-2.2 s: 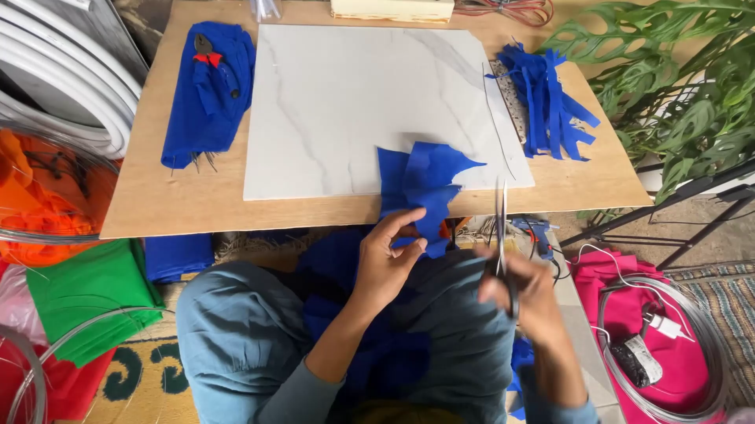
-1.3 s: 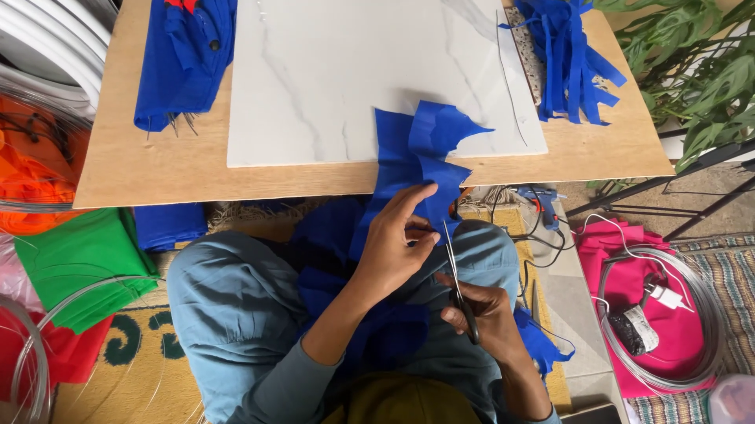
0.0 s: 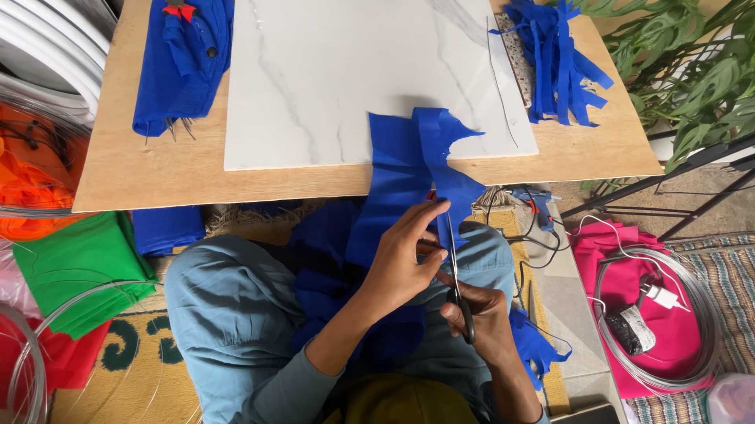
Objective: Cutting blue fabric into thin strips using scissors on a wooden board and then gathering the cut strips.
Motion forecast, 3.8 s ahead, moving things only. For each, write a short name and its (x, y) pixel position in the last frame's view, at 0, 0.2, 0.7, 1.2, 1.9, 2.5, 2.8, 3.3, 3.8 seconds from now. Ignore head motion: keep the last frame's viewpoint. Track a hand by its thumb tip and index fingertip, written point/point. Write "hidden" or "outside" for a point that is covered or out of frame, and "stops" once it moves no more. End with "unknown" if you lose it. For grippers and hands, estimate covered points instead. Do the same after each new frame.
black-handled scissors: (457, 286) (457, 286) (457, 283) (456, 298) (460, 297) (460, 295) (461, 291) (460, 299) (468, 301)
left hand: (440, 258)/(449, 205) (442, 259)/(450, 206) (444, 264)/(449, 206) (441, 237)/(442, 192) (445, 250)/(448, 201) (449, 259)/(452, 209) (449, 263)/(456, 212) (448, 238)/(454, 197) (451, 250)/(463, 206)
right hand: (440, 308)/(438, 278) (440, 309)/(439, 278) (442, 307)/(439, 277) (435, 323)/(444, 288) (446, 321)/(440, 290) (445, 318)/(442, 287) (448, 315)/(443, 283) (446, 324)/(444, 289) (457, 327)/(443, 290)

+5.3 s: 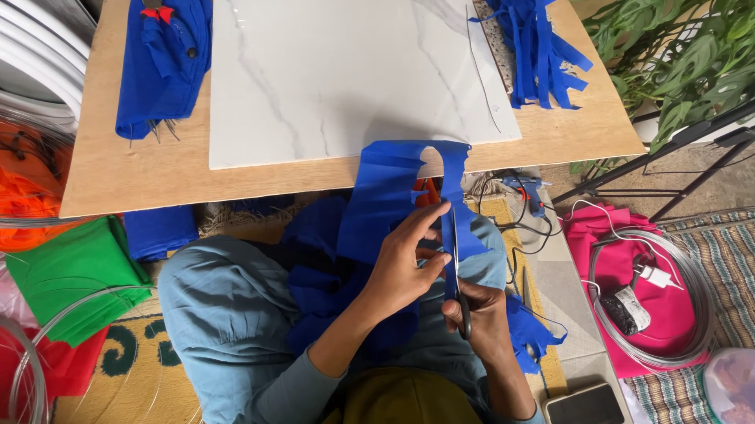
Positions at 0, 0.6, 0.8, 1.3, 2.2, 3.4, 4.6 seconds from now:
black-handled scissors: (458, 283) (459, 303) (461, 303) (475, 310) (471, 317) (467, 307) (462, 303)
jagged blue fabric sheet: (392, 194) (390, 186) (395, 196) (424, 216) (389, 218) (388, 221) (405, 218)
left hand: (445, 261)/(449, 204) (442, 200)/(418, 139) (450, 209)/(437, 149) (434, 217)/(410, 181) (447, 254)/(450, 195) (450, 266)/(459, 207) (451, 256)/(452, 216)
right hand: (444, 307)/(438, 277) (441, 331)/(445, 296) (441, 331)/(450, 296) (453, 339)/(471, 298) (459, 347)/(448, 307) (451, 335)/(448, 297) (445, 330)/(447, 293)

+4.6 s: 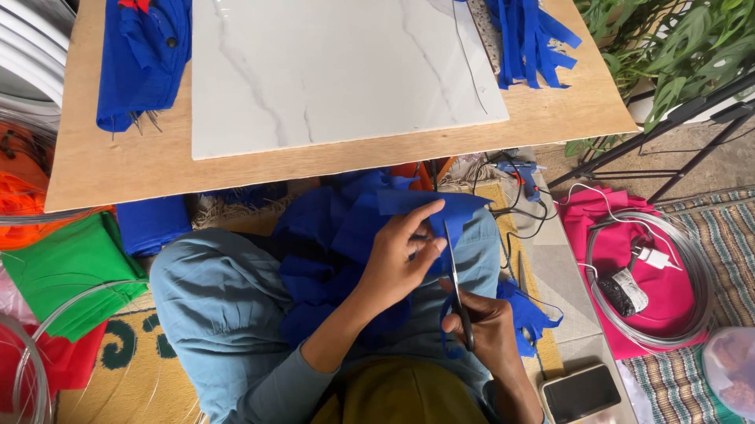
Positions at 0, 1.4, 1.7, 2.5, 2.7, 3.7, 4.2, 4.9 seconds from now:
black-handled scissors: (457, 294) (458, 293) (459, 292) (475, 308) (476, 299) (450, 289) stops
jagged blue fabric sheet: (395, 210) (405, 221) (406, 221) (405, 218) (404, 221) (405, 217) stops
left hand: (442, 247)/(442, 206) (446, 265)/(447, 206) (446, 266)/(447, 207) (412, 277)/(440, 218) (412, 283)/(444, 225) (431, 275)/(429, 205) (432, 277)/(429, 206) (430, 267)/(427, 203)
right hand: (439, 322)/(442, 284) (439, 321)/(442, 308) (442, 319)/(443, 313) (479, 340)/(454, 311) (476, 329)/(455, 302) (442, 319)/(443, 323) (436, 320)/(433, 311) (447, 328)/(431, 289)

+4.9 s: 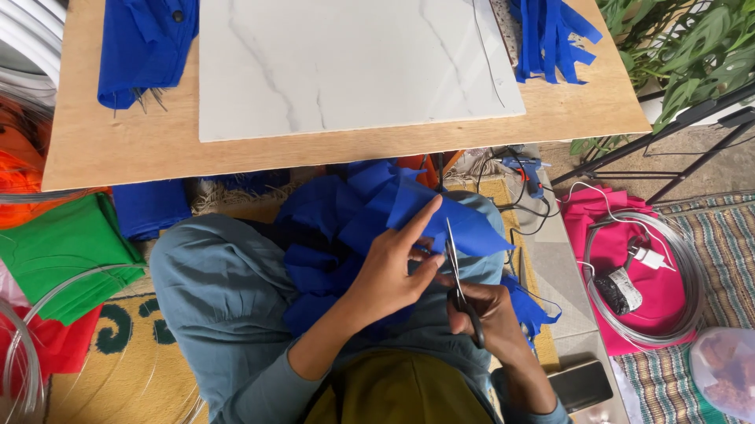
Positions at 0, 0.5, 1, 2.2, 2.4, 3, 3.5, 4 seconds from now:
black-handled scissors: (459, 289) (472, 304) (473, 304) (489, 206) (491, 184) outside (483, 35) (431, 64)
jagged blue fabric sheet: (410, 210) (416, 215) (420, 221) (434, 141) (436, 116) (394, 92) (386, 93) (370, 88)
thin blue fabric strip: hidden hidden hidden (445, 209) (435, 189) (529, 36) (529, 20) (529, 20)
left hand: (439, 263)/(440, 198) (430, 277)/(444, 219) (428, 284)/(450, 232) (444, 185)/(417, 106) (445, 150)/(421, 76) (388, 45)/(384, 2) (385, 31)/outside (371, 4)/outside
right hand: (453, 324)/(437, 284) (472, 342)/(452, 305) (474, 332)/(455, 304) (431, 234)/(459, 187) (435, 202)/(461, 166) outside (450, 59)/(472, 7) (403, 99)/(419, 51)

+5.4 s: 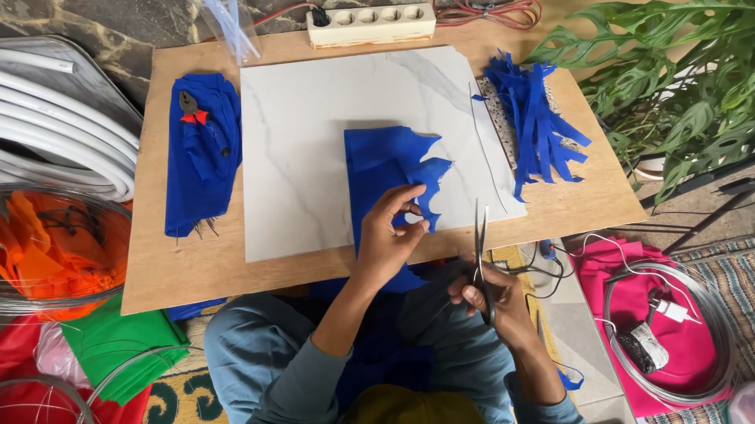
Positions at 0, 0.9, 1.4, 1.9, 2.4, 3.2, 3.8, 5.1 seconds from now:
black-handled scissors: (480, 266) (493, 255) (513, 243) (464, 281) (465, 261) (463, 262) (523, 266) (475, 321)
jagged blue fabric sheet: (386, 179) (387, 197) (393, 193) (394, 191) (395, 193) (392, 193) (394, 178) (398, 189)
left hand: (424, 223)/(425, 186) (450, 260)/(448, 225) (470, 251)/(473, 228) (449, 209)/(445, 188) (463, 216)/(459, 196) (462, 221)/(457, 202) (424, 214)/(417, 208) (423, 247)/(416, 206)
right hand: (462, 287)/(460, 258) (460, 274)/(480, 236) (485, 265)/(501, 222) (449, 304)/(443, 272) (445, 283)/(453, 251) (441, 278)/(449, 253) (505, 285)/(509, 261) (474, 355)/(458, 317)

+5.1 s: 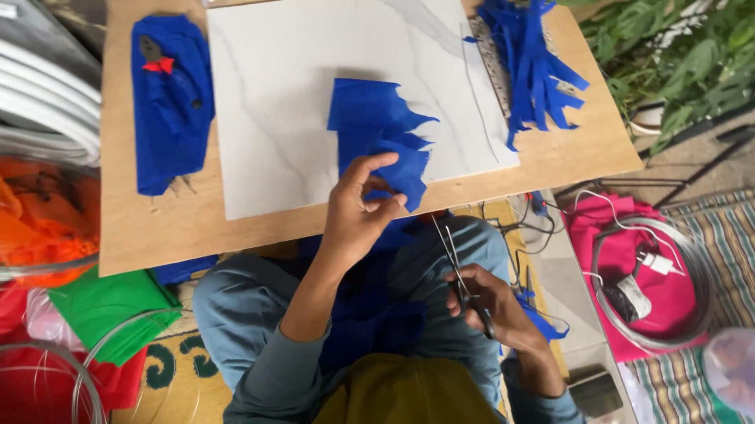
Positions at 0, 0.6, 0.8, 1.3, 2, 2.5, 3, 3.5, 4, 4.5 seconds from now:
black-handled scissors: (460, 283) (437, 264) (437, 264) (439, 264) (440, 267) (441, 268) (442, 260) (442, 258) (444, 264) (445, 264)
jagged blue fabric sheet: (377, 141) (369, 144) (369, 146) (368, 148) (367, 151) stops
left hand: (405, 205)/(397, 160) (405, 217)/(405, 171) (408, 218)/(409, 171) (413, 224)/(413, 176) (419, 230)/(421, 186) (419, 228)/(421, 185) (423, 231)/(424, 180) (428, 228)/(425, 179) (422, 214)/(419, 170) (426, 220)/(423, 176)
right hand: (458, 316)/(443, 279) (429, 296)/(423, 255) (432, 296)/(428, 255) (431, 301)/(428, 261) (431, 301)/(429, 261) (436, 303)/(430, 266) (433, 293)/(430, 265) (432, 291)/(431, 258) (435, 298)/(431, 260) (432, 298)/(430, 259)

